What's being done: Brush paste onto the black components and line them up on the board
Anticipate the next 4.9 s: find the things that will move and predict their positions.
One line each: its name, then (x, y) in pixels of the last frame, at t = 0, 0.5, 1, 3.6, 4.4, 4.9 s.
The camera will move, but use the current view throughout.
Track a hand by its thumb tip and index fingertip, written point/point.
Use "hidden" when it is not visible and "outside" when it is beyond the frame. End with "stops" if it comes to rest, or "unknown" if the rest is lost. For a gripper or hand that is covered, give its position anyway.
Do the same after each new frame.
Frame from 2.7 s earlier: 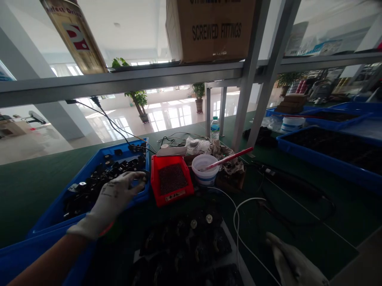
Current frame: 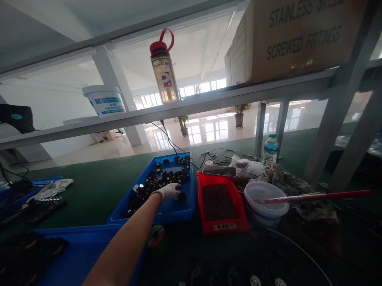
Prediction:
black component with silver disc: (181, 196) (183, 195) (199, 226) hidden outside outside
left hand: (184, 194)/(183, 191) (183, 194)/(182, 192) (205, 229)/(202, 223) (161, 202)/(160, 197) (179, 203)/(177, 199) outside

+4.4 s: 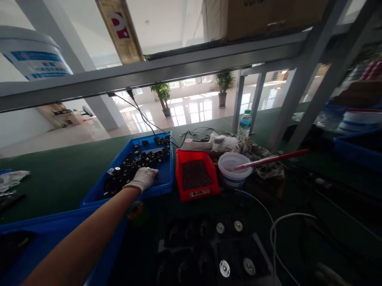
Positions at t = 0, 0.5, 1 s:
left hand: (159, 180)/(157, 178) outside outside

